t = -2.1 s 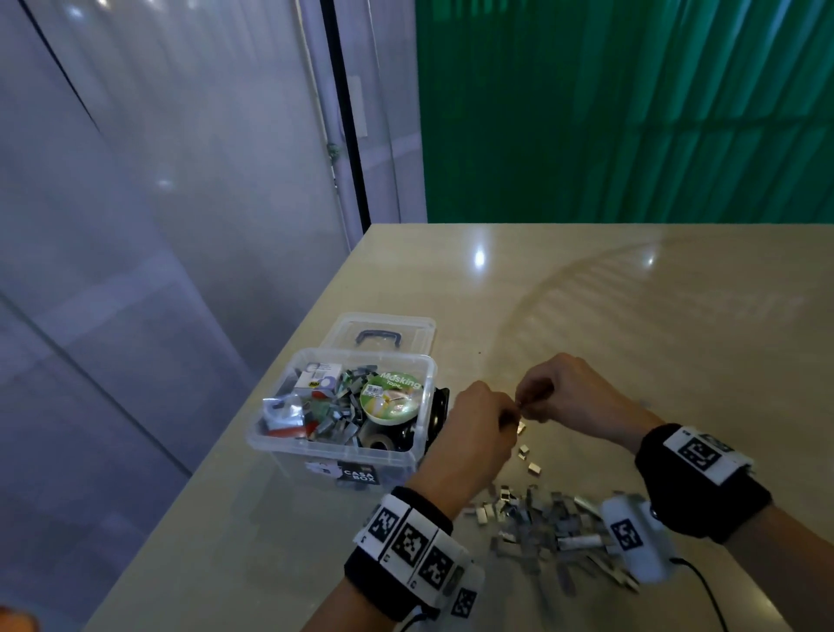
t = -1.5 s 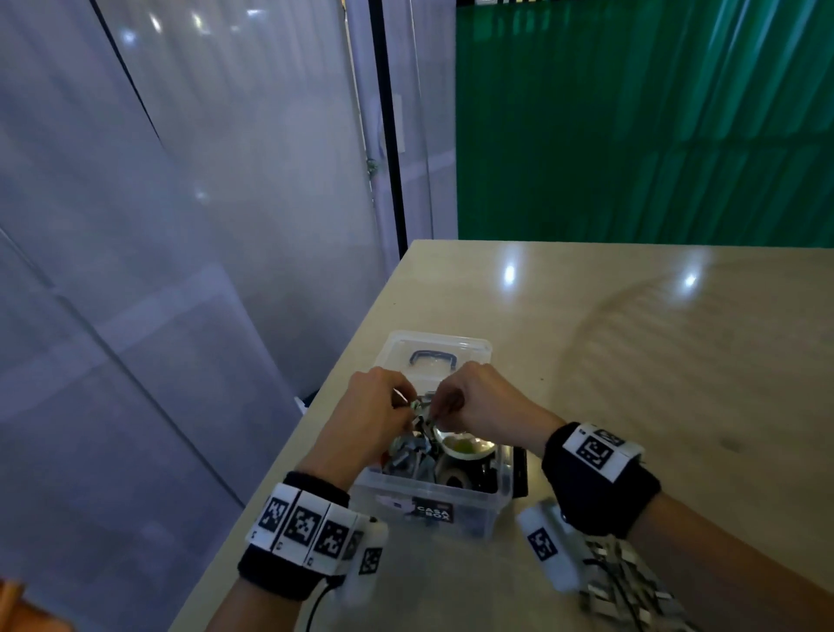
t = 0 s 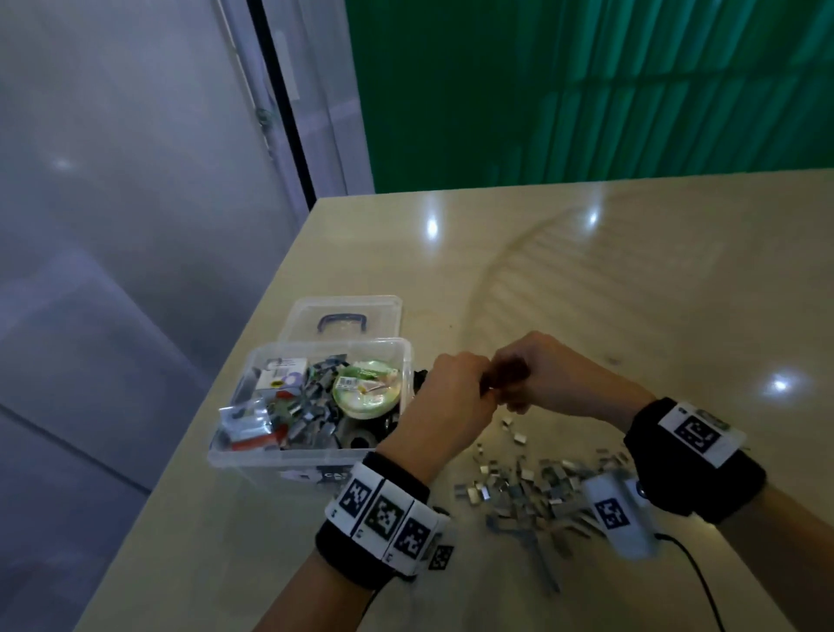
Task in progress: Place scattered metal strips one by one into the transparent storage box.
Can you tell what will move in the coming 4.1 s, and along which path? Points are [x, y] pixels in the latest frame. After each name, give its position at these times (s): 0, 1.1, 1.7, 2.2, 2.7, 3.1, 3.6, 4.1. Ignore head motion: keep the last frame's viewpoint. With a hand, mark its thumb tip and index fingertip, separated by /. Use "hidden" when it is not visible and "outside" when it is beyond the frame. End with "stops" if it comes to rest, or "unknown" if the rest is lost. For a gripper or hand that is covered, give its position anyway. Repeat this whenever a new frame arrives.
small silver metal strip: hidden hidden hidden hidden [481, 373] [344, 364] hidden hidden
small gray metal strip: hidden hidden hidden hidden [501, 395] [375, 377] [319, 367] hidden
left hand: [490, 389]/[492, 391] [517, 476]/[512, 462] [542, 456]/[547, 443] [545, 435]/[546, 431] [473, 370]/[483, 362] [336, 380]/[341, 375] [297, 379]/[310, 372] [313, 352]/[322, 346]
right hand: [498, 393]/[494, 394] [562, 474]/[560, 450] [570, 446]/[570, 449] [575, 430]/[580, 431] [503, 400]/[490, 392] [386, 383]/[374, 377] [333, 362]/[321, 365] [349, 348]/[340, 349]

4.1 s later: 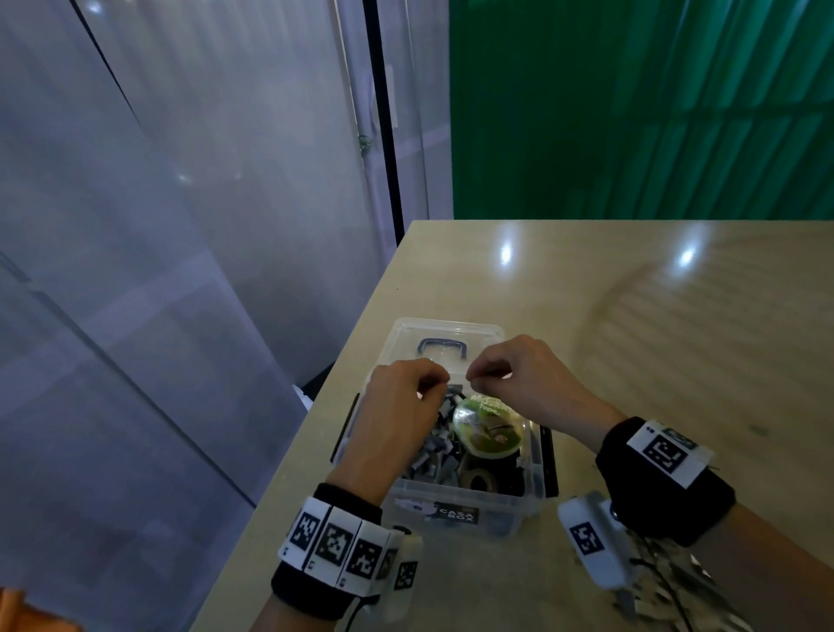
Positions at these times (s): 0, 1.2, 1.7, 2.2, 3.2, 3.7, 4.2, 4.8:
short shiny metal strip: hidden hidden hidden hidden hidden [651, 499] [541, 470] [418, 437]
short gray metal strip: hidden hidden hidden hidden hidden hidden [522, 424] [445, 435]
left hand: [445, 382]/[453, 376] [651, 541]/[638, 506] [632, 516]/[628, 517] [627, 507]/[624, 507] [615, 503]/[623, 494] [647, 501]/[647, 482] [476, 444]/[478, 431] [418, 446]/[421, 432]
right hand: [478, 382]/[469, 382] [691, 545]/[673, 528] [708, 533]/[698, 531] [675, 530]/[668, 525] [660, 535]/[648, 527] [666, 511]/[665, 513] [519, 426]/[523, 427] [453, 424]/[440, 427]

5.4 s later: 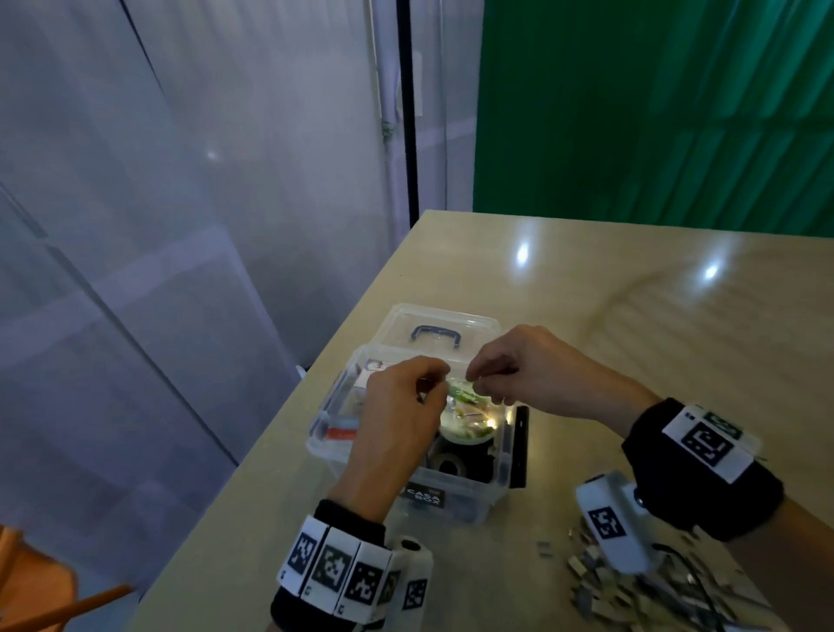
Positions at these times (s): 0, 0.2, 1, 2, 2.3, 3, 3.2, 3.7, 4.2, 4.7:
small silver metal strip: hidden hidden hidden [606, 514] [614, 494] [416, 374] hidden hidden hidden hidden
small gray metal strip: hidden hidden hidden hidden hidden [458, 374] [432, 369] hidden hidden hidden
left hand: [446, 381]/[455, 370] [547, 407]/[558, 398] [619, 533]/[602, 505] [604, 519]/[596, 508] [619, 499]/[612, 486] [418, 377]/[411, 373] [416, 371]/[409, 364] [451, 356]/[452, 343] [624, 504]/[615, 481] [600, 558]/[597, 519]
right hand: [482, 385]/[472, 383] [562, 412]/[554, 411] [630, 525]/[617, 506] [633, 525]/[626, 523] [641, 519]/[638, 508] [477, 374]/[464, 370] [452, 363]/[434, 358] [519, 369]/[511, 368] [641, 521]/[639, 506] [651, 581]/[643, 534]

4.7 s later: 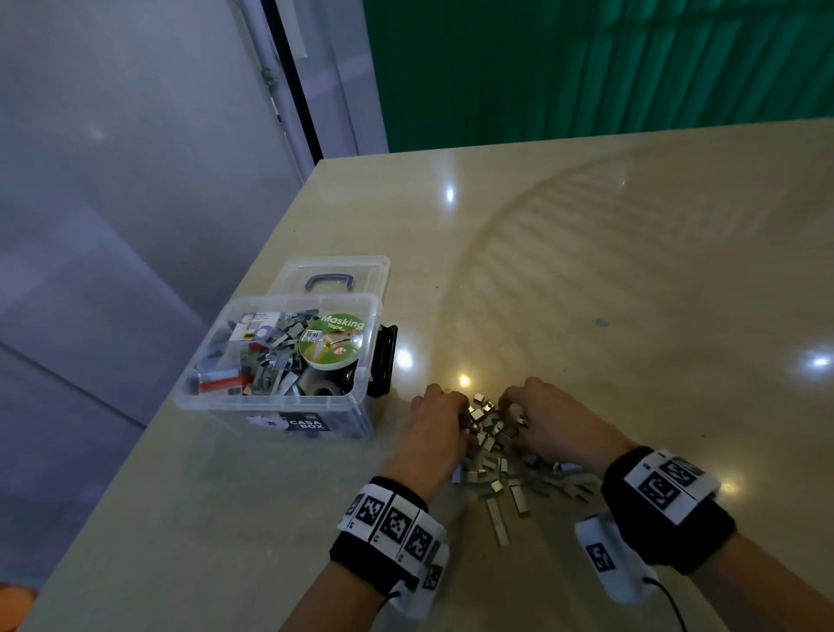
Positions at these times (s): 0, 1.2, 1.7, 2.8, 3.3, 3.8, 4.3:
left hand: [469, 439]/[467, 409] [461, 387]/[474, 387] [312, 328]/[315, 320] [340, 316]/[346, 314] [473, 424]/[473, 408] [470, 430]/[466, 408] [453, 403]/[457, 404]
right hand: [505, 444]/[502, 410] [517, 400]/[505, 395] [369, 319]/[351, 318] [386, 321]/[382, 323] [520, 433]/[524, 425] [506, 423]/[504, 421] [497, 422]/[502, 418]

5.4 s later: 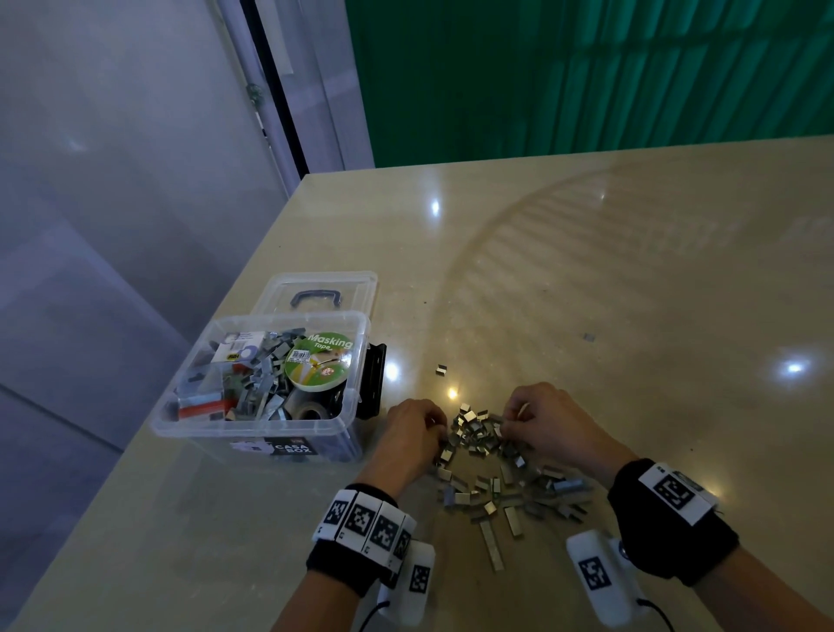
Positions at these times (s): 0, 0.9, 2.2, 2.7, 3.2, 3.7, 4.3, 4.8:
small silver metal strip: [443, 431] [269, 347] hidden hidden hidden hidden hidden hidden
left hand: [440, 425]/[444, 419] [262, 357]/[269, 347] [356, 309]/[360, 298] [459, 381]/[465, 362] [448, 388]/[457, 386] [470, 420]/[469, 404] [460, 413]/[470, 407] [463, 401]/[474, 394]
right hand: [500, 424]/[506, 425] [329, 334]/[335, 331] [381, 301]/[378, 298] [495, 386]/[488, 380] [482, 441]/[478, 401] [499, 434]/[490, 418] [499, 426]/[495, 422] [514, 412]/[499, 410]

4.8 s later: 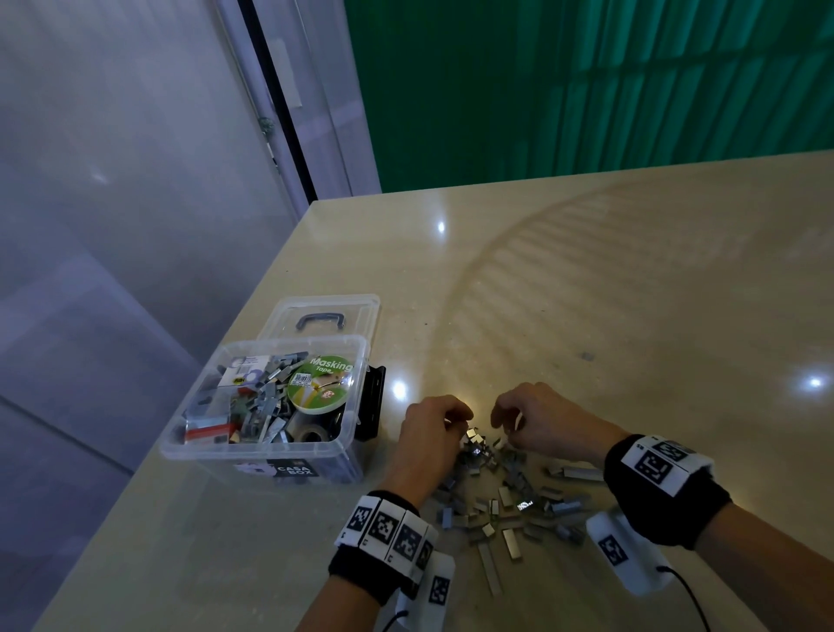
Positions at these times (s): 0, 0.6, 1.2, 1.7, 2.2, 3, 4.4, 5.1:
left hand: [461, 422]/[472, 415] [360, 402]/[362, 398] [228, 425]/[238, 428] [245, 403]/[251, 404] [466, 430]/[466, 422] [496, 446]/[502, 430] [544, 456]/[539, 444] [543, 442]/[538, 434]
right hand: [512, 432]/[496, 431] [435, 409]/[421, 407] [267, 410]/[244, 417] [315, 386]/[297, 384] [507, 445]/[508, 427] [542, 446]/[544, 447] [558, 442]/[564, 436] [563, 438]/[569, 435]

